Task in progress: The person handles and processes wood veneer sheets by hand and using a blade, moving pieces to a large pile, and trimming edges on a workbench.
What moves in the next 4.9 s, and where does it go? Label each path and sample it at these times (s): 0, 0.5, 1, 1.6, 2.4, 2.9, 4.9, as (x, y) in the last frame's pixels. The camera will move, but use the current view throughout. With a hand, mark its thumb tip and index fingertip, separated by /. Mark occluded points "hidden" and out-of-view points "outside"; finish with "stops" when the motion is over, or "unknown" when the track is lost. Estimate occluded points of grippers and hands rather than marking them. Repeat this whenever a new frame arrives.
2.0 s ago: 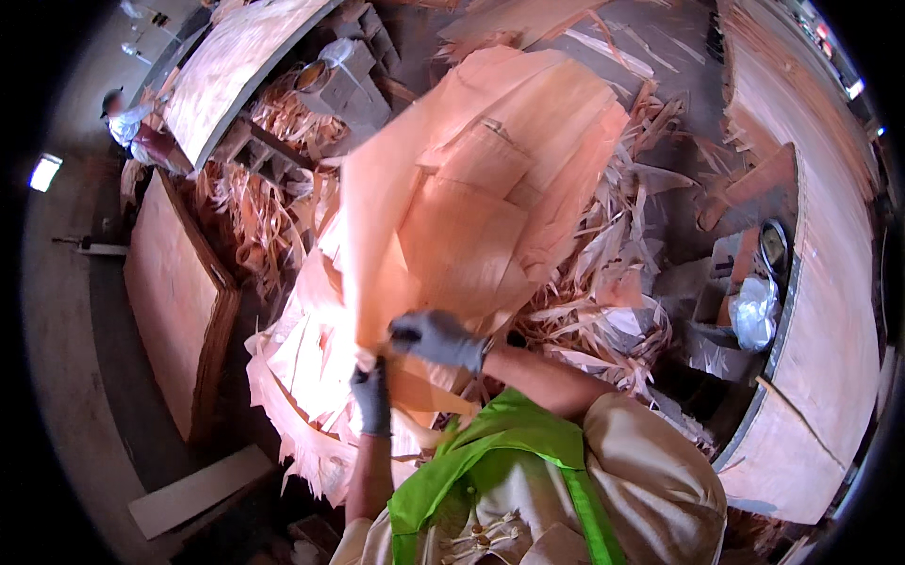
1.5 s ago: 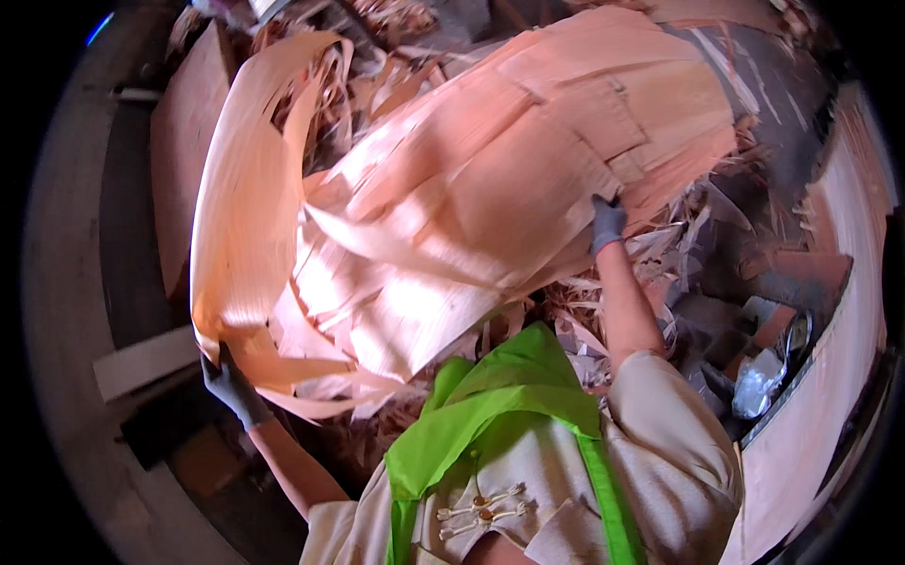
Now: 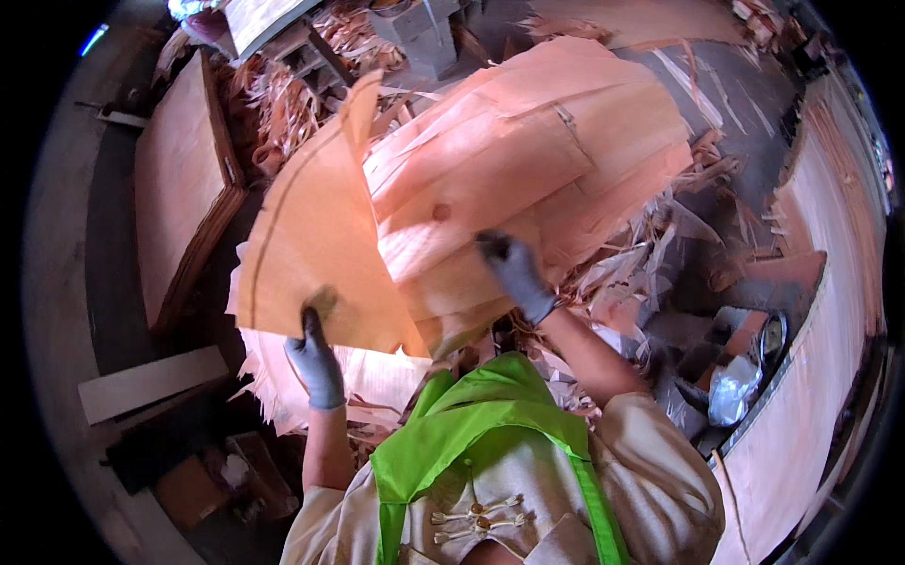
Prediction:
wide tapered veneer sheet: (325, 240) (382, 223) (415, 281) (402, 307) (400, 320) (415, 291) (387, 272)
long veneer strip: (481, 184) (481, 184) (396, 186) (402, 201) (388, 227) (385, 170) hidden
dark flat knife: (489, 242) (467, 222) (510, 207) (524, 214) (504, 155) (488, 112) hidden
left hand: (309, 312)/(315, 302) (441, 326)/(435, 279) (481, 315)/(476, 280) (475, 242)/(449, 221) (480, 243)/(482, 247) (415, 323)/(356, 286) (292, 285)/(305, 278)
right hand: (475, 252)/(475, 242) (439, 182)/(427, 205) (474, 199)/(478, 202) (496, 235)/(496, 223) (454, 203)/(473, 209) (439, 62)/(450, 68) unknown

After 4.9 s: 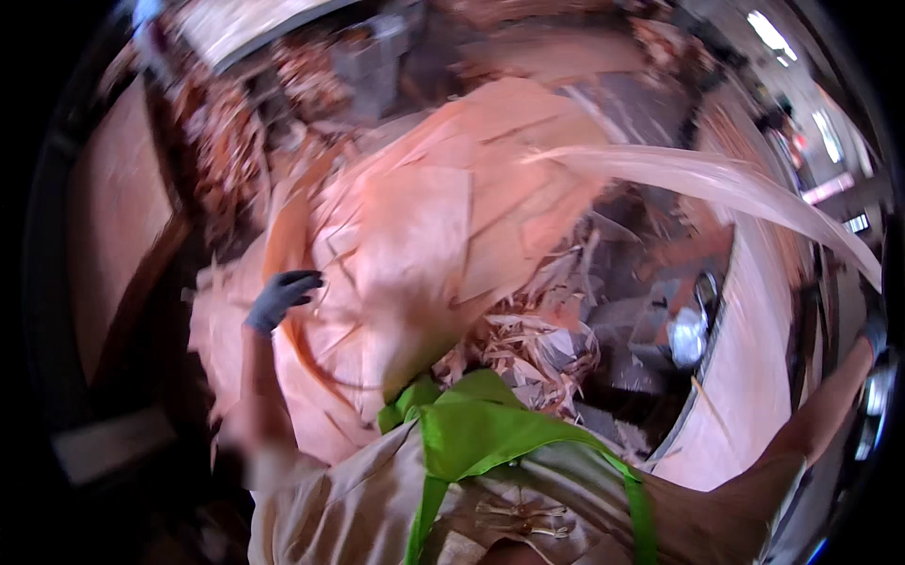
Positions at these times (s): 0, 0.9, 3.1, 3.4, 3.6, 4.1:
long veneer strip: hidden (706, 513) (696, 485) (690, 476) (684, 471) (675, 466)
dark flat knife: hidden (703, 548) (705, 505) hidden hidden hidden
left hand: (308, 281)/(317, 277) (679, 507)/(694, 486) (677, 444)/(677, 441) (672, 454)/(670, 454) (670, 450)/(669, 451) (644, 459)/(641, 457)

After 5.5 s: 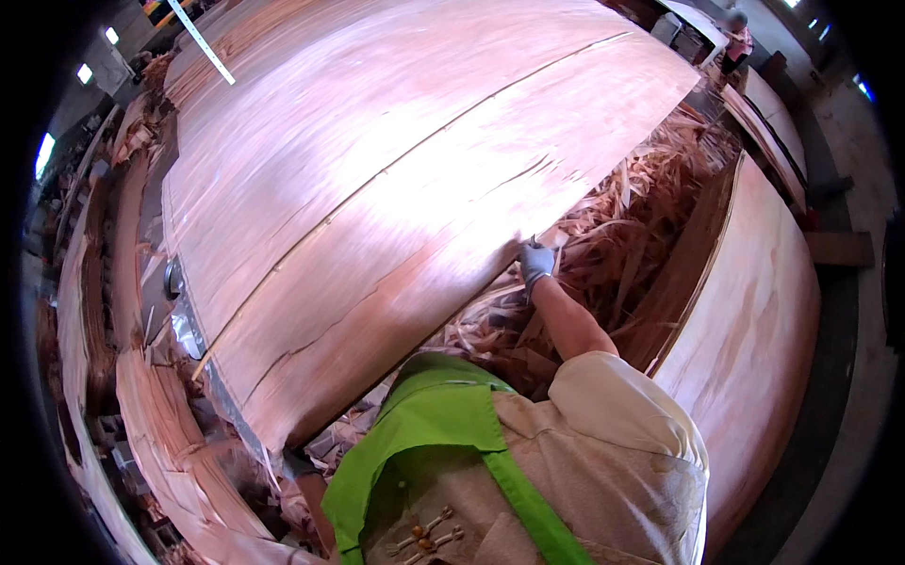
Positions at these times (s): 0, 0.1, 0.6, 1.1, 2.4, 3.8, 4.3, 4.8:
long veneer strip: (410, 304) (409, 305) (391, 311) (382, 313) (388, 308) (368, 327) (390, 316) (477, 248)
dark flat knife: (533, 243) (531, 241) (487, 253) (435, 269) (281, 395) (400, 347) (271, 404) (284, 394)
left hand: (281, 442)/(288, 437) (283, 443)/(289, 439) (293, 440)/(295, 438) (287, 497)/(286, 495) (280, 419)/(271, 411) (302, 422)/(279, 415) (281, 427)/(272, 418) (285, 432)/(270, 419)
right hand: (521, 243)/(521, 249) (520, 239)/(522, 247) (542, 226)/(539, 233) (434, 278)/(428, 276) (289, 394)/(288, 389) (404, 351)/(406, 346) (279, 403)/(279, 398) (292, 389)/(293, 385)

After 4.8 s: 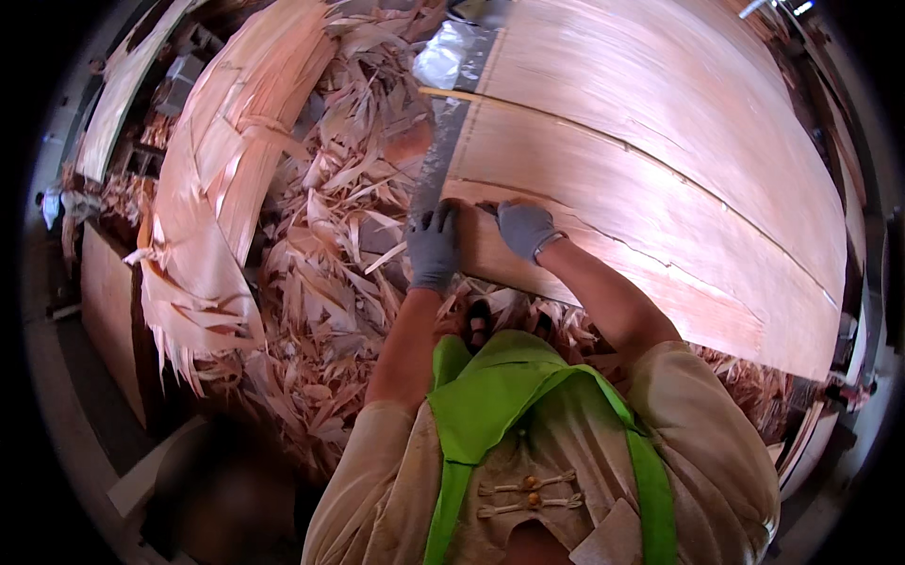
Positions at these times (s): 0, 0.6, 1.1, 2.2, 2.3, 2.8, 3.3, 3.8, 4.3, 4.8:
dark flat knife: (491, 209) (587, 252) (631, 266) (730, 319) (740, 331) (732, 344) (731, 361) (745, 407) (727, 324) (723, 323)
left hand: (450, 234)/(450, 208) (510, 249)/(508, 216) (570, 263)/(579, 230) (685, 301)/(709, 283) (686, 302)/(710, 285) (726, 344)/(741, 328) (728, 344)/(743, 331) (732, 340)/(746, 328) (723, 308)/(735, 292) (718, 301)/(722, 290)
right hand: (507, 218)/(508, 214) (591, 258)/(598, 254) (641, 278)/(640, 271) (732, 321)/(730, 312) (742, 332)/(742, 323) (734, 352)/(734, 346) (733, 368)/(734, 365) (745, 406)/(745, 401) (726, 336)/(726, 331) (722, 334)/(723, 330)

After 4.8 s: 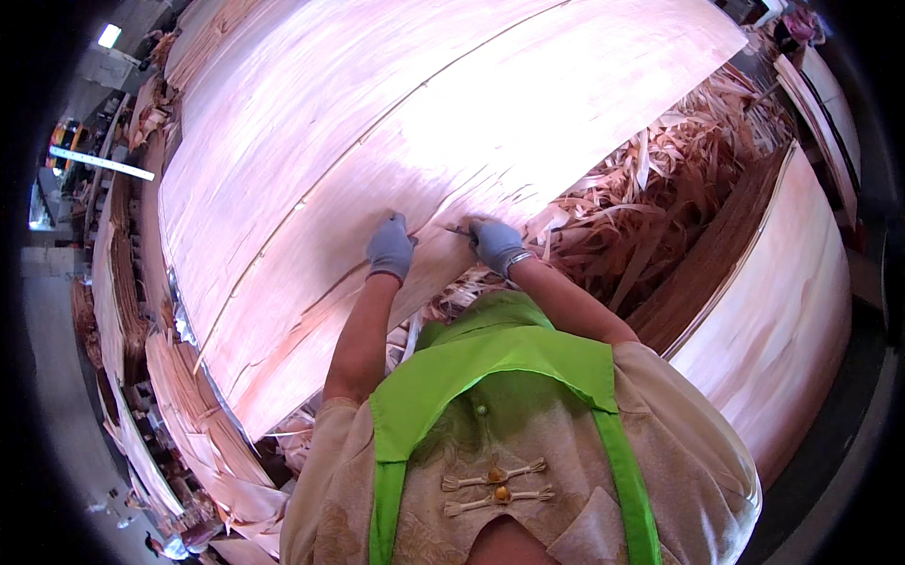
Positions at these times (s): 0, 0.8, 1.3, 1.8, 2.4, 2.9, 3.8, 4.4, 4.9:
dark flat knife: (461, 230) (464, 226) (486, 216) (509, 190) (488, 201) (201, 107) (82, 225) (120, 324) (345, 441)
long narrow veneer offcut: (339, 287) (263, 277) (308, 406) (265, 378) hidden hidden hidden hidden hidden
white paper tape strip: (103, 162) (103, 162) (103, 162) (103, 162) (103, 162) (103, 162) (65, 347) (101, 453) (293, 488)
left hand: (412, 238)/(404, 225) (224, 340)/(203, 325) (324, 509)/(326, 522) (295, 402)/(282, 405) (289, 474)/(283, 495) (195, 408)/(177, 413) (104, 289)/(100, 279) (84, 299)/(91, 276) (307, 448)/(298, 435)
right hand: (473, 238)/(474, 231) (477, 235)/(455, 222) (492, 225)/(480, 212) (510, 205)/(512, 202) (493, 219)/(498, 216) (195, 125)/(200, 111) (81, 239)/(89, 238) (128, 349)/(140, 345) (341, 454)/(340, 454)

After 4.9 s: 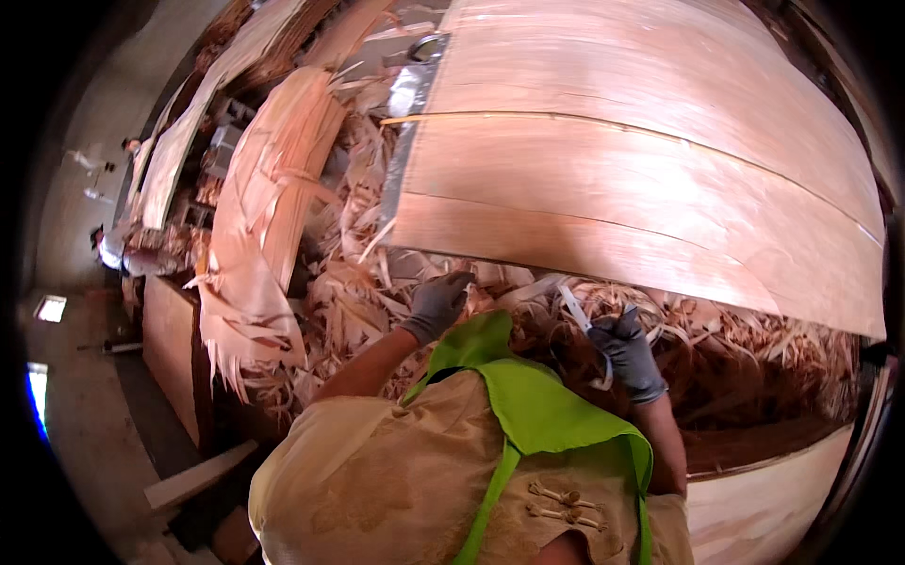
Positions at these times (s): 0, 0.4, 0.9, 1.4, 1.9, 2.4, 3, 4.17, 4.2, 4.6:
dark flat knife: (626, 323) (502, 269) (445, 201) (448, 231) (436, 251) (552, 262) (565, 225) (759, 354) (761, 353) (777, 300)
white paper tape strip: (583, 322) (477, 272) (428, 207) (432, 228) (424, 242) (528, 266) (542, 258) (745, 338) (749, 336) (763, 286)
left hand: (464, 296)/(471, 275) (420, 237)/(430, 224) (414, 219)/(422, 204) (419, 215)/(429, 201) (411, 214)/(431, 205) (458, 236)/(479, 226) (515, 223)/(539, 218) (723, 303)/(738, 289) (725, 301)/(739, 289) (753, 283)/(768, 274)
right hand: (593, 333)/(593, 331) (479, 276)/(478, 277) (427, 204)/(430, 211) (431, 236)/(438, 226) (421, 252)/(422, 255) (526, 258)/(524, 257) (544, 226)/(542, 225) (751, 340)/(747, 343) (756, 338)/(752, 341) (769, 290)/(766, 291)

